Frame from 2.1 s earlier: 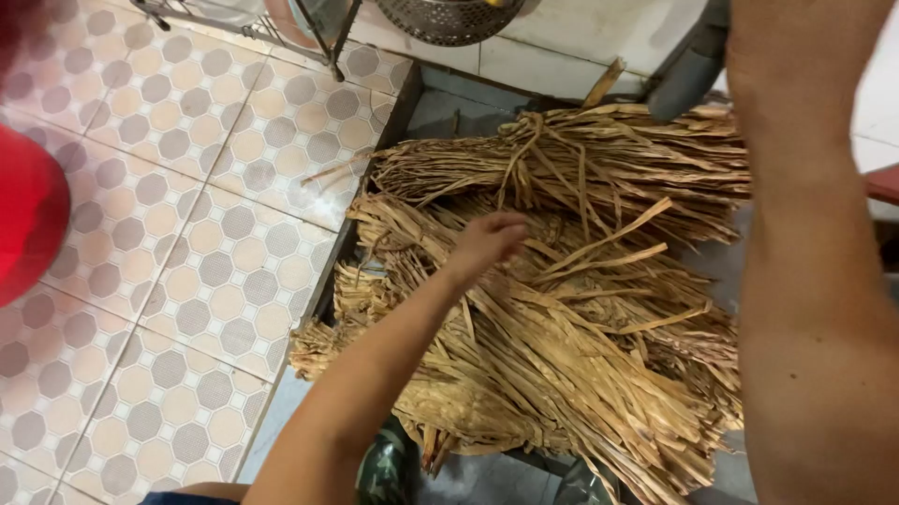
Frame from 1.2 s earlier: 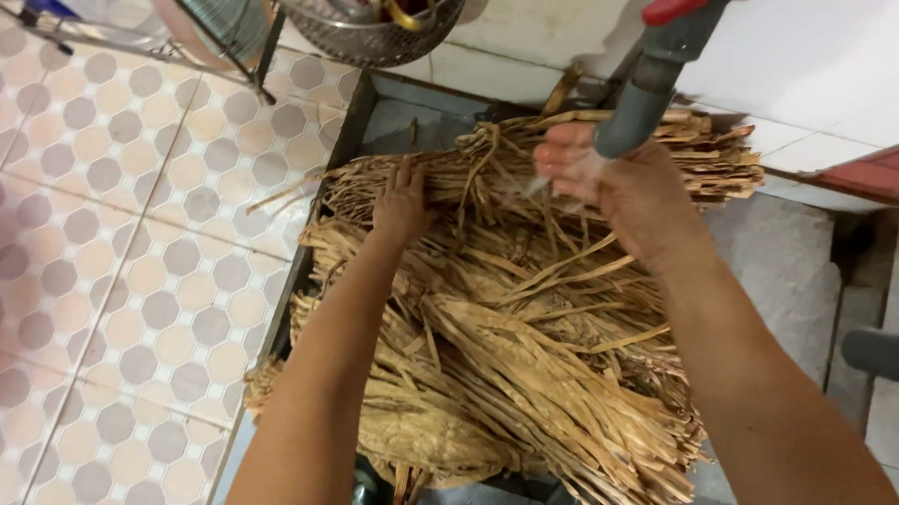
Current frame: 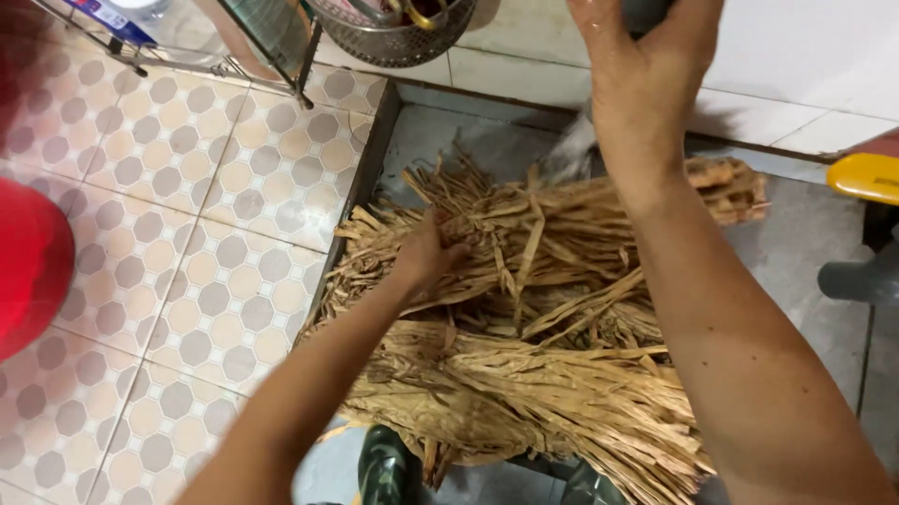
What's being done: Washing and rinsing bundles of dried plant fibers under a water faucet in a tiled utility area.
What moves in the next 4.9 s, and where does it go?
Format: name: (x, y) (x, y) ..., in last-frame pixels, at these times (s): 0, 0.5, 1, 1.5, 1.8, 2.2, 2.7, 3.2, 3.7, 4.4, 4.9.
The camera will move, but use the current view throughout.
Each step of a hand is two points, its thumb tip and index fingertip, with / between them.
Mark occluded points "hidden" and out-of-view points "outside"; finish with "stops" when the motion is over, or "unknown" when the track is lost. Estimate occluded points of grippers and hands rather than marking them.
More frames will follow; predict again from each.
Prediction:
large tied bundle of dried fibers: (548, 231) (548, 234) (543, 199) (543, 196) (536, 179) (549, 186) (542, 184) (526, 182) (526, 167) (519, 187) (548, 188)
left hand: (466, 247)/(440, 218) (483, 278)/(460, 218) (482, 196)/(508, 161) (517, 182)/(501, 164) (502, 222)/(449, 217) (499, 180)/(447, 202) (493, 196)/(483, 203) (481, 175)/(435, 196) (484, 179)/(449, 187) (431, 194)/(450, 182) (452, 187)/(476, 186)
right hand: outside outside/(614, 15) (577, 128)/(566, 111) (556, 222)/(561, 157) (578, 215)/(589, 138) (586, 221)/(602, 124) (582, 132)/(581, 116) (552, 233)/(578, 132) (578, 196)/(610, 102) (593, 246)/(609, 152) (580, 229)/(615, 174)

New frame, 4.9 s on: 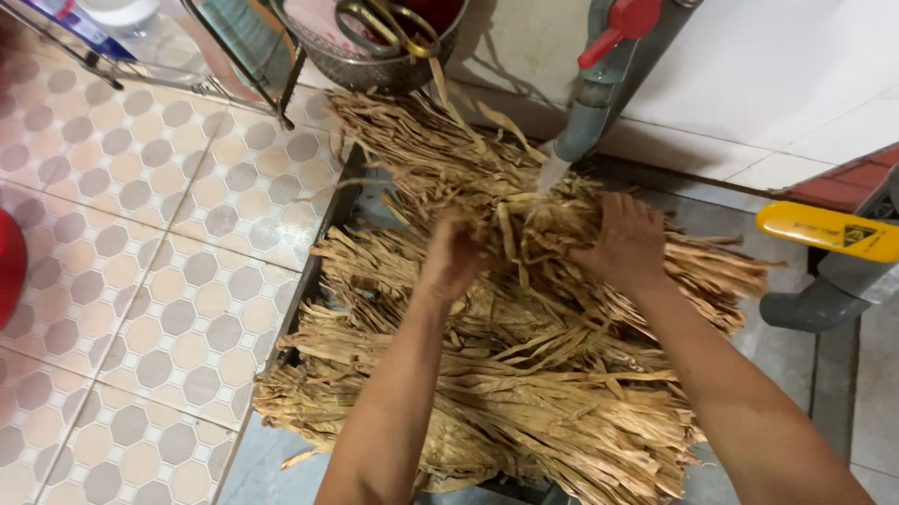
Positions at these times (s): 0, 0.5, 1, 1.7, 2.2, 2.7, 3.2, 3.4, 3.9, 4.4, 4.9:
large tied bundle of dried fibers: (541, 217) (499, 213) (471, 244) (463, 214) (470, 224) (469, 203) (456, 199) (433, 187) (435, 188) (444, 181) (525, 233)
left hand: (447, 212)/(469, 212) (447, 211)/(440, 208) (388, 249)/(390, 223) (401, 230)/(397, 232) (425, 235)/(427, 230) (434, 235)/(395, 238) (422, 225)/(410, 236) (413, 206)/(386, 199) (422, 207)/(406, 222) (431, 213)/(394, 230) (527, 271)/(525, 265)
right hand: (569, 257)/(603, 207) (586, 258)/(617, 185) (541, 262)/(554, 170) (522, 198)/(542, 154) (559, 234)/(564, 204) (557, 232)/(566, 194) (582, 193)/(588, 181) (537, 206)/(536, 188) (557, 227)/(565, 188) (577, 214)/(583, 176) (528, 218)/(542, 141)

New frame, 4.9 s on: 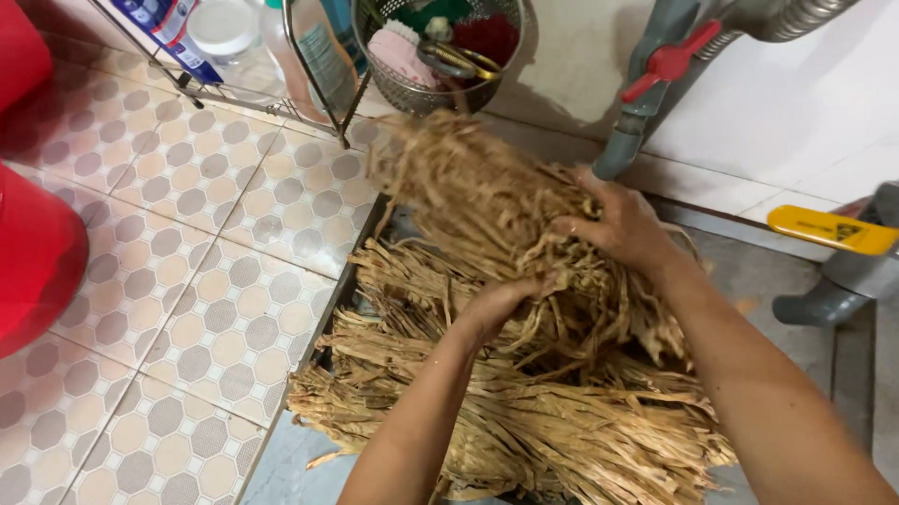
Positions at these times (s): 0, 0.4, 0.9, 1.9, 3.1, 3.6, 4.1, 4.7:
large tied bundle of dried fibers: (548, 245) (584, 238) (582, 252) (593, 241) hidden hidden (808, 437) (808, 437)
tied bundle of brown dried fibers: hidden (451, 231) (451, 231) (451, 231) (451, 231) (538, 261) (540, 267) (573, 250)
left hand: (548, 279)/(543, 279) (548, 204)/(492, 210) (522, 222)/(511, 211) (498, 235)/(474, 212) (505, 260)/(497, 253) (493, 261)/(498, 233) (498, 266)/(499, 251) (561, 241)/(563, 236)
right hand: (553, 229)/(568, 166) (617, 209)/(642, 179) (620, 234)/(660, 214) (581, 191)/(614, 160) unknown

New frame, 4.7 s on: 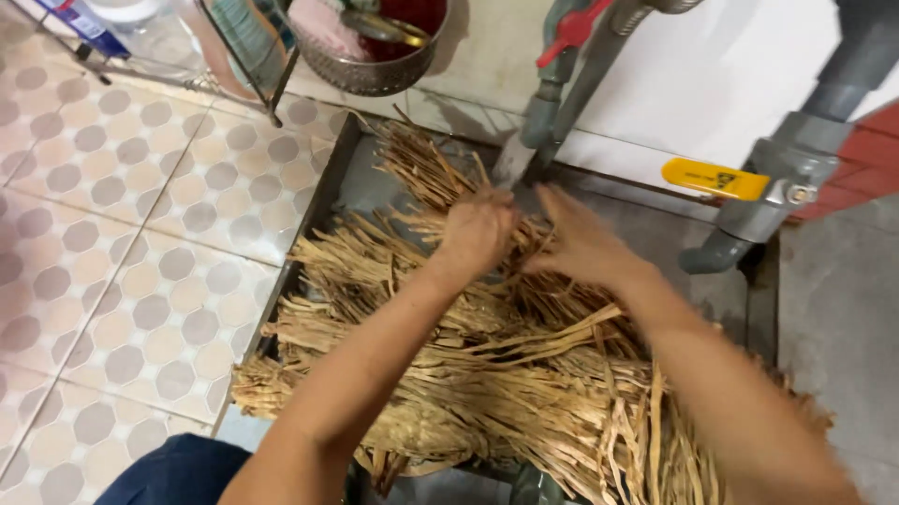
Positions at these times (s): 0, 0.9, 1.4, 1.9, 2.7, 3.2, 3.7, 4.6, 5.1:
tied bundle of brown dried fibers: (506, 238) (500, 205) (498, 165) (490, 191) (491, 188) (458, 183) (472, 186) (439, 160) (556, 205)
left hand: (505, 230)/(507, 225) (495, 193)/(470, 197) (482, 161)/(473, 141) (473, 183)/(451, 176) (464, 179)/(463, 163) (451, 163)/(436, 142) (466, 188)/(437, 173) (412, 165)/(406, 148) (445, 210)/(493, 160)
right hand: (526, 278)/(543, 195) (503, 196)/(520, 158) (512, 197)/(540, 184) (505, 215)/(530, 153) (480, 181)/(494, 124) (457, 209)/(470, 115) (489, 175)/(511, 129) (482, 196)/(475, 137) (554, 257)/(577, 184)

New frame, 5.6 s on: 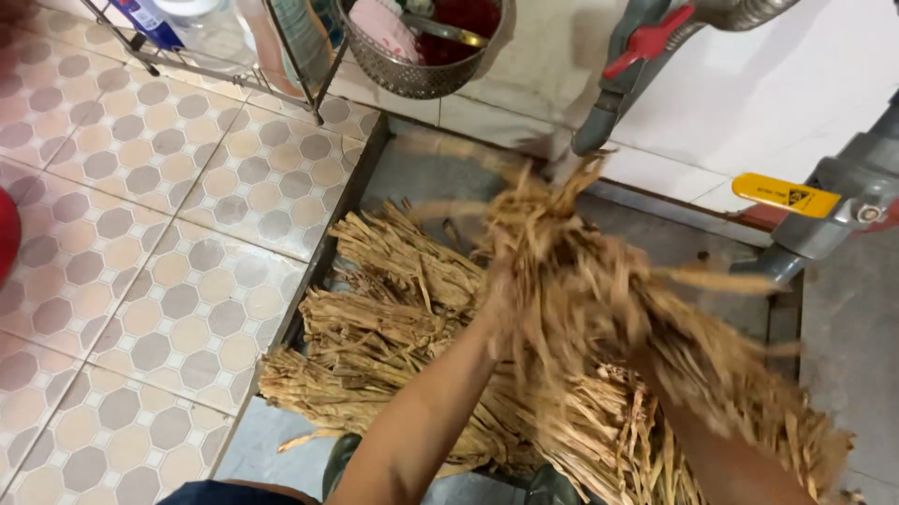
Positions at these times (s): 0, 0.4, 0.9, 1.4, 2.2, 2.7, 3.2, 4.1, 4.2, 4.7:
tied bundle of brown dried fibers: (597, 295) (606, 273) (612, 290) (615, 293) (850, 370) (817, 366) (788, 364) stops
slim bundle of golden dried fibers: (435, 274) (435, 274) (435, 274) (435, 274) (435, 274) (435, 274) (435, 274) (629, 211) (635, 205) (568, 253)
wide bundle of pale dried fibers: (471, 365) (471, 365) (471, 365) (471, 365) (471, 365) (475, 378) (475, 429) (484, 431) stops
left hand: (509, 234)/(540, 250) (539, 248)/(503, 235) (510, 251)/(535, 267) (552, 235)/(552, 247) (651, 293)/(645, 272) (528, 410)/(529, 339) (498, 475)/(513, 414) (532, 263)/(531, 271) (519, 225)/(528, 246) (530, 225)/(540, 235)
right hand: (616, 302)/(640, 275) (642, 309)/(639, 300) (645, 332)/(633, 344) (664, 329)/(657, 328) outside unknown

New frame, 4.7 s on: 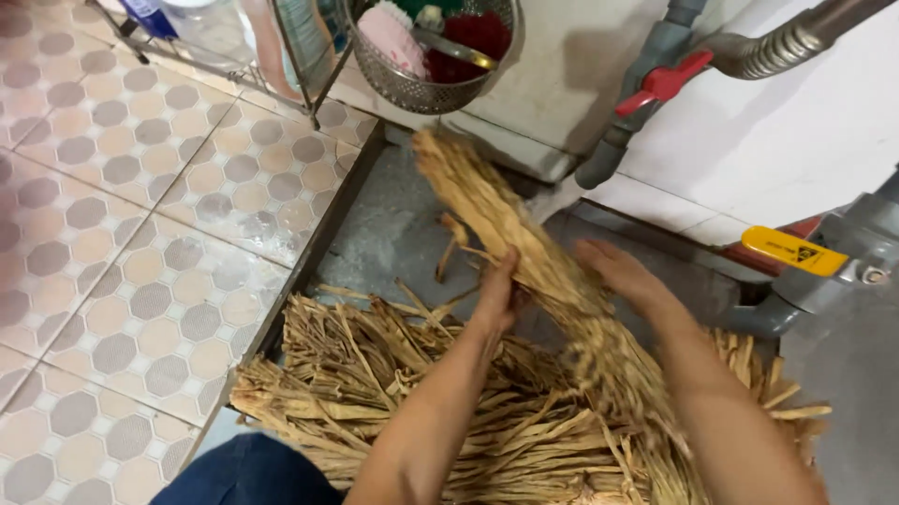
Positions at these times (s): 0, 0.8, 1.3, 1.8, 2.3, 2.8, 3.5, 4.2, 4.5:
slim bundle of golden dried fibers: (548, 274) (546, 247) (549, 247) (518, 230) (507, 218) (486, 197) (556, 210) hidden hidden
bundle of darker dried fibers: (414, 365) (414, 365) (414, 365) (414, 365) (414, 365) (414, 365) (414, 365) (435, 336) (436, 332)
left hand: (513, 244)/(521, 255) (516, 257)/(511, 253) (499, 240)/(499, 243) (509, 229)/(523, 238) (468, 218)/(478, 217) (509, 226)/(493, 208) (467, 295)/(452, 289) (444, 321)/(454, 298) (465, 309)/(482, 281)
right hand: (567, 255)/(580, 245) (549, 226)/(564, 215) (571, 226)/(578, 214) (539, 210)/(544, 186) (538, 224)/(566, 232) (530, 216)/(534, 203) (604, 234)/(619, 203) unknown

